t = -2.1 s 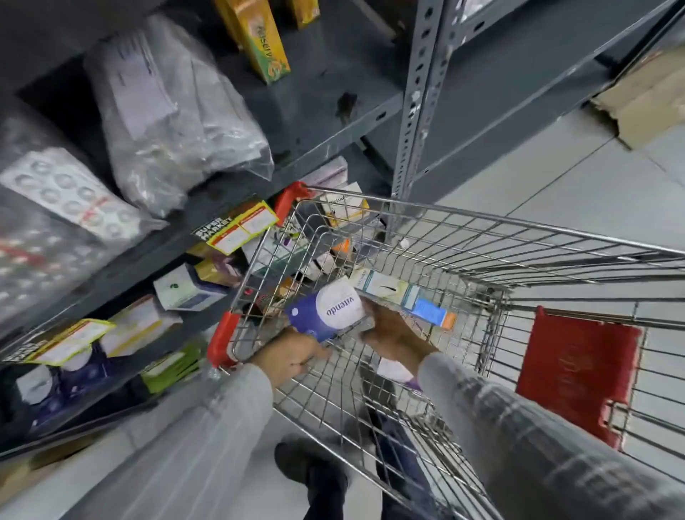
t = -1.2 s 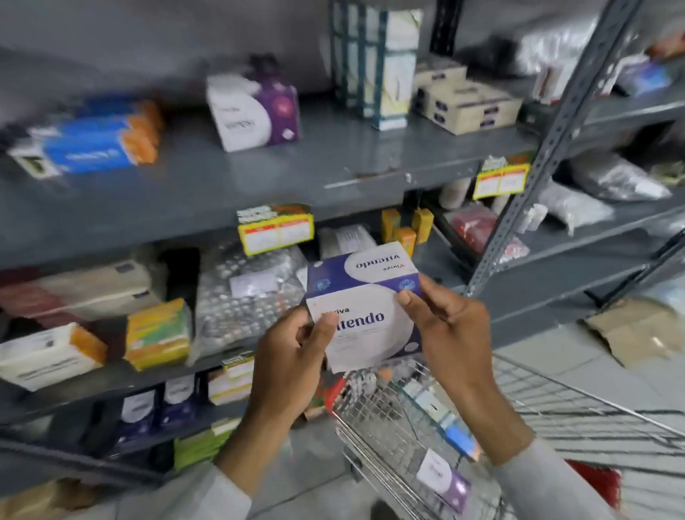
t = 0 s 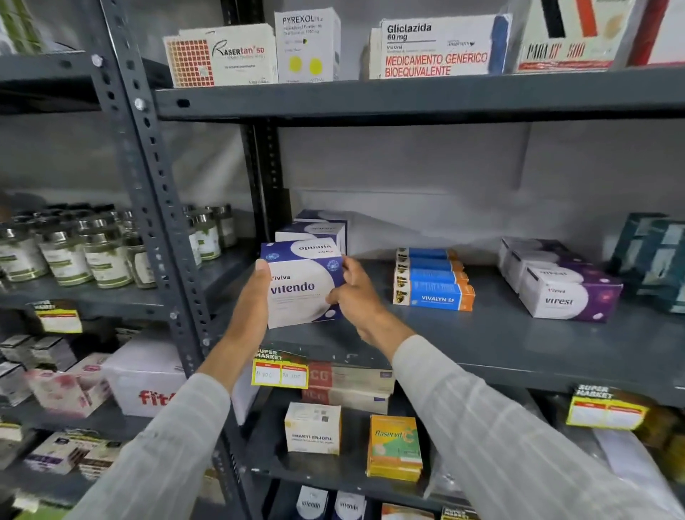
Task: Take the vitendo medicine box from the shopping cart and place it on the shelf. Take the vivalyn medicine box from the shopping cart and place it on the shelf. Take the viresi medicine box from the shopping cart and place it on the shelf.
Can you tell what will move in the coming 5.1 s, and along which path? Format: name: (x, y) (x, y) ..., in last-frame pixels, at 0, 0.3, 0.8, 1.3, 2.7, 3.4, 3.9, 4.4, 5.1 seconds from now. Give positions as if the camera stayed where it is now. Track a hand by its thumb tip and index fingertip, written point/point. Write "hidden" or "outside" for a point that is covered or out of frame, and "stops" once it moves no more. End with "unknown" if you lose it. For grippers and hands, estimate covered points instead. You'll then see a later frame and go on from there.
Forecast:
blue and orange Vivalyn box: hidden hidden hidden outside outside (449, 322) (432, 322) stops
left hand: (263, 262)/(293, 267) (303, 309)/(290, 285) outside outside outside (414, 354)/(386, 332) (407, 344)/(390, 323) outside outside
right hand: (322, 298)/(332, 263) (421, 338)/(415, 311) outside outside outside (491, 336)/(481, 307) (493, 333)/(476, 303) outside outside

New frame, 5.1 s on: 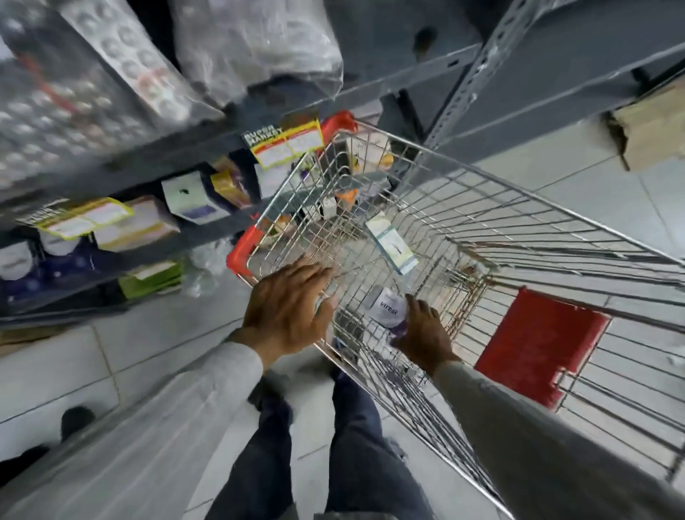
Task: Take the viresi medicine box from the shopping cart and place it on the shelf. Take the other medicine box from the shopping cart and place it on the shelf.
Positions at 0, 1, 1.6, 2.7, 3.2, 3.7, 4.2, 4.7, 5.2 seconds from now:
purple and white Viresi box: (387, 311) (370, 183) hidden hidden hidden hidden hidden hidden hidden
teal and white medicine box: (392, 243) (392, 243) (392, 243) (392, 243) (390, 240) (386, 244) (473, 85) hidden hidden
left hand: (329, 295)/(329, 266) (90, 148)/outside unknown
right hand: (390, 345)/(407, 299) (345, 308)/(399, 116) unknown

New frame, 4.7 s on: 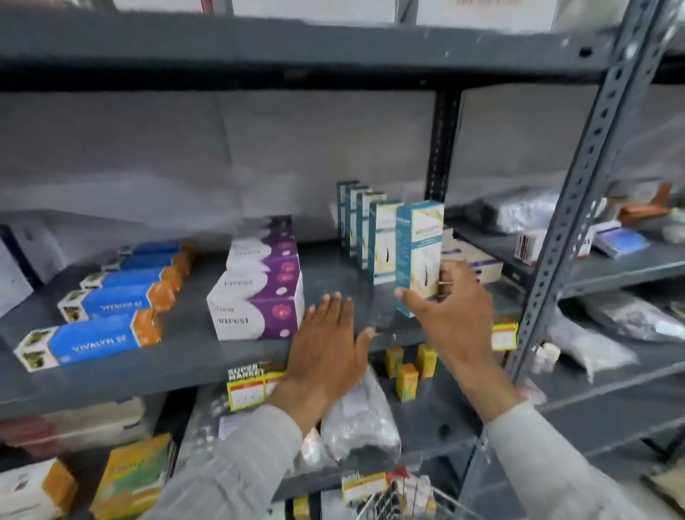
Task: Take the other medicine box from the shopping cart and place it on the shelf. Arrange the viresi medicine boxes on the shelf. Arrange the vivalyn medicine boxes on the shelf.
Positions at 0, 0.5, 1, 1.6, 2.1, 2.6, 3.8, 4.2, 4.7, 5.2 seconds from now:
purple and white Viresi box: (256, 305) (256, 305) (256, 305) (256, 305) (256, 305) (273, 295) (267, 293) stops
teal and white medicine box: (420, 257) (394, 258) stops
left hand: (370, 324)/(349, 292) (371, 327)/(346, 298) (371, 328)/(346, 300) (371, 326)/(346, 297) (186, 317)/(187, 294) (198, 352)/(199, 342) (199, 353)/(198, 339) (72, 362)/(90, 347) outside outside/(3, 368)
right hand: (399, 289)/(427, 274) (374, 307)/(419, 256) (385, 297)/(415, 283) (382, 295)/(416, 272) (281, 319)/(311, 277) (276, 313)/(295, 262) (266, 305)/(283, 269) (216, 316)/(219, 285) (105, 340)/(124, 311) (114, 331)/(123, 308)

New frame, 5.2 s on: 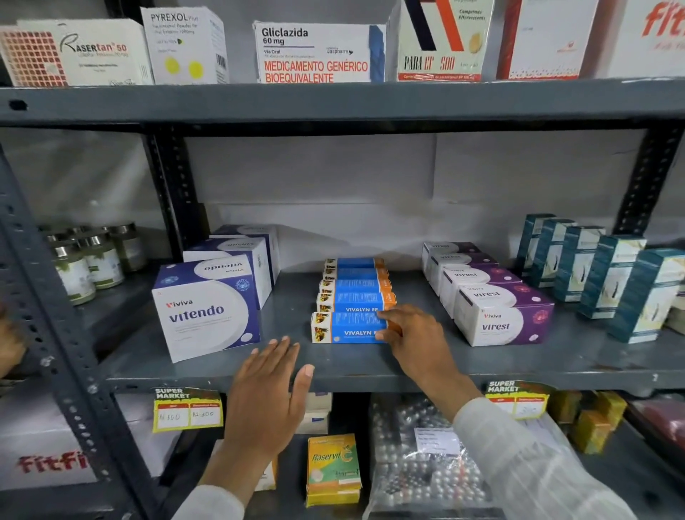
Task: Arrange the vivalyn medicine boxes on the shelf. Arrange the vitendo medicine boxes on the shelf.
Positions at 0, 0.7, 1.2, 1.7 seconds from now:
left hand: (308, 368)/(297, 349) (307, 367)/(297, 344) (111, 313)/(128, 307) (108, 285)/(169, 288)
right hand: (380, 330)/(380, 312) (384, 335)/(381, 313) (230, 312)/(239, 291) (200, 300)/(219, 290)

